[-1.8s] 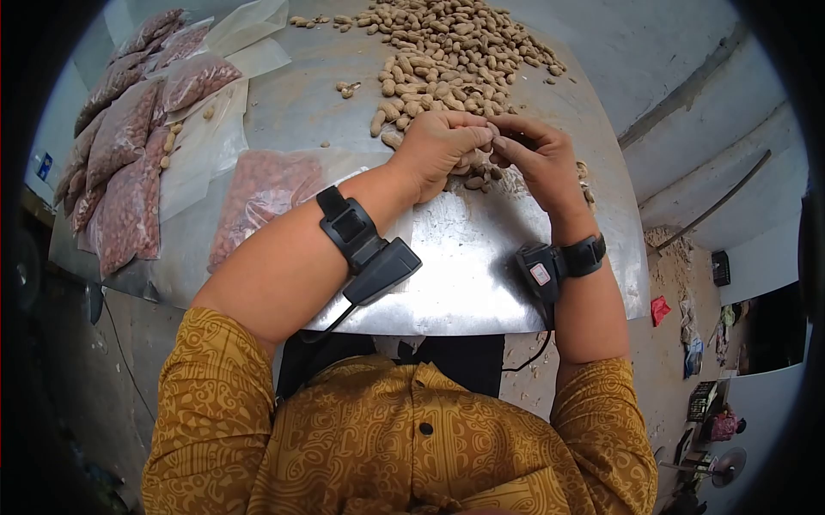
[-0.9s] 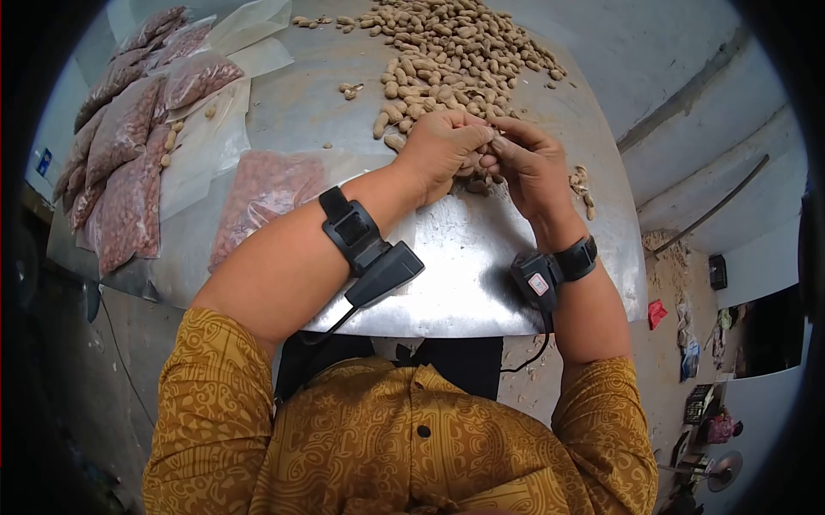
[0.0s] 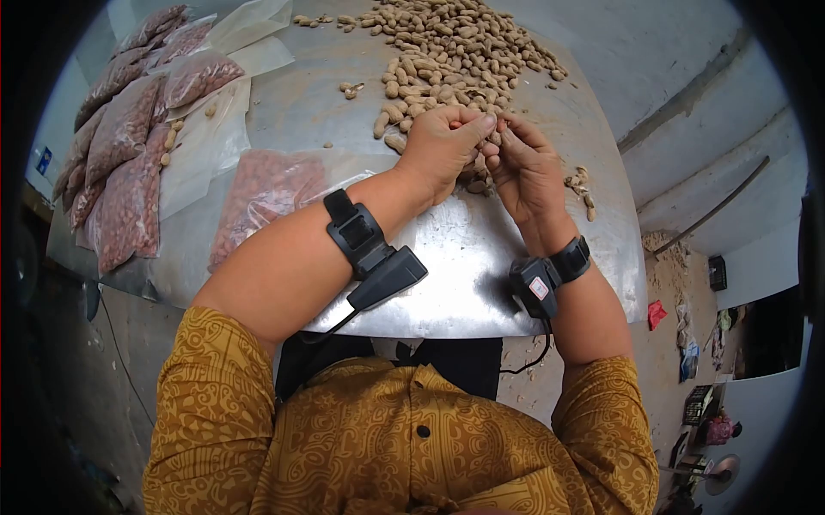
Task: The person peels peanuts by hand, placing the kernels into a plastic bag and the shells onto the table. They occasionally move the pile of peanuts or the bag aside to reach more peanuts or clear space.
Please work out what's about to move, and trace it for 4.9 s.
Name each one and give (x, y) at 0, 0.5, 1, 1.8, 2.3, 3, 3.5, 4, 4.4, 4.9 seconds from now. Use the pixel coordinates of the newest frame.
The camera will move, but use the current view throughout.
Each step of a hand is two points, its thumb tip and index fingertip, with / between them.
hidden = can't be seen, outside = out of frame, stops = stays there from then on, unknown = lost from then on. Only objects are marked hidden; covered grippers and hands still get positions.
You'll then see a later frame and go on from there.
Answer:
peanut pod: (496, 125) (502, 130) (507, 129) (497, 134) (551, 128) hidden hidden (525, 342) (459, 379) (468, 353)
single red peanut kernel: hidden hidden hidden (464, 279) (464, 279) hidden hidden (530, 296) hidden hidden
handful of red peanut kernels: hidden (475, 156) (474, 149) (474, 139) hidden hidden hidden hidden (398, 373) (411, 370)
left hand: (491, 117)/(493, 124) (478, 118)/(497, 136) (493, 128)/(500, 131) (488, 147)/(488, 147) (478, 120)/(483, 116) unknown
right hand: (508, 129)/(500, 113) (512, 135)/(507, 111) (514, 134)/(512, 115) (498, 137)/(491, 134) (549, 131)/(539, 130) unknown

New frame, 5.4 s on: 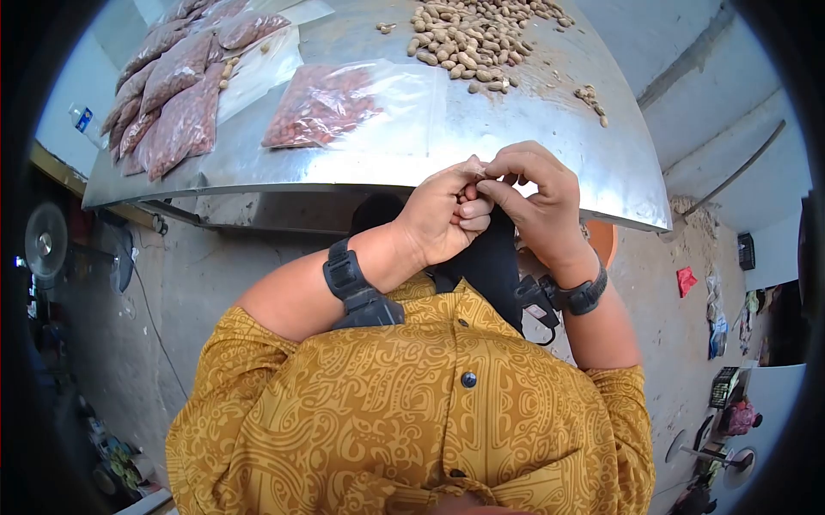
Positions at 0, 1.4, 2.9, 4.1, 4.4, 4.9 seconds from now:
partly filled clear plastic bag of kernels: (351, 107) (351, 107) (327, 97) (331, 94) (340, 90) (366, 69)
handful of red peanut kernels: (464, 197) (475, 137) hidden hidden hidden hidden
left hand: (472, 157)/(476, 180) (467, 33)/(502, 47) (424, 78)/(429, 70) (432, 78)/(437, 73) (441, 98)/(446, 94) (485, 14)/(488, 13)
right hand: (491, 181)/(496, 170) (517, 113)/(473, 94) (467, 39)/(462, 46) (473, 47)/(469, 43) (469, 58)/(463, 54) (491, 44)/(485, 37)

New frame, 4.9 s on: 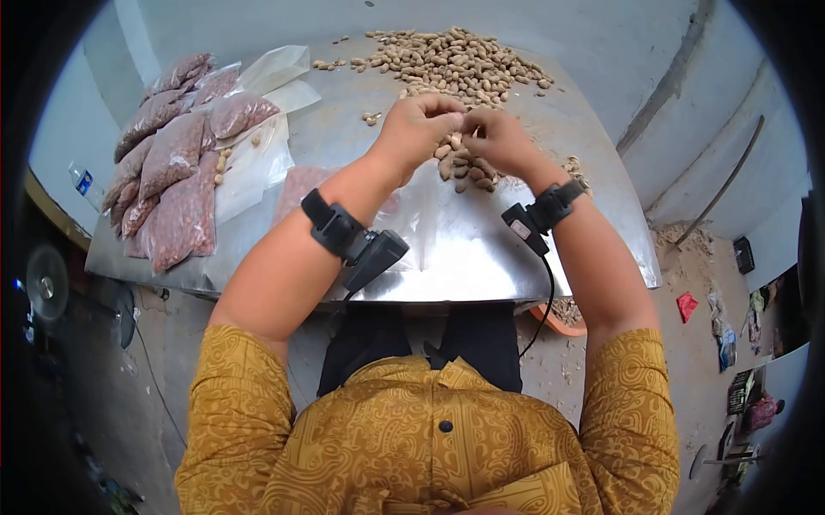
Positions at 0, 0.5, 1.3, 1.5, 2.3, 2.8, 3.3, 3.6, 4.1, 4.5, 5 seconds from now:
left hand: (461, 119)/(464, 114) (478, 130)/(479, 128) (478, 136)/(480, 141) (475, 133)/(479, 139) (482, 152)/(484, 158) (479, 133)/(483, 148) (470, 129)/(476, 144) (471, 127)/(478, 143) (466, 126)/(476, 137) (457, 128)/(471, 132) (450, 137)/(464, 139)
right hand: (470, 141)/(463, 133) (488, 129)/(483, 119) (481, 143)/(469, 125) (479, 142)/(471, 120) (474, 135)/(470, 152) (479, 142)/(466, 134) (473, 140)/(464, 130) (475, 137)/(467, 127) (486, 133)/(477, 124) (479, 138)/(478, 116) (472, 149)/(469, 133)

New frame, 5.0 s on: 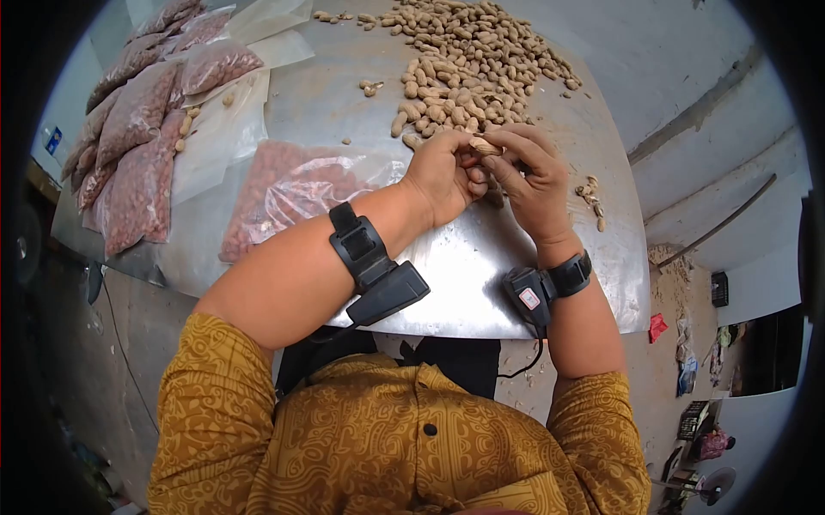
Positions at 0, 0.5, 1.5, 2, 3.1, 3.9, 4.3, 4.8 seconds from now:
peanut pod: (485, 147) (472, 159) (468, 131) (492, 143) (505, 160) (507, 146) (488, 145) (497, 152)
left hand: (467, 135)/(485, 142) (468, 136)/(492, 147) (460, 115)/(473, 119) (482, 134)/(490, 131) (504, 160)/(500, 164) (498, 135)/(500, 151) (479, 135)/(487, 147) (484, 143)/(496, 146)
right hand: (493, 160)/(495, 139) (485, 166)/(480, 144) (508, 164)/(507, 154) (516, 149)/(510, 136) (506, 163)/(499, 136) (510, 156)/(512, 134) (495, 163)/(496, 141) (510, 153)/(509, 132)

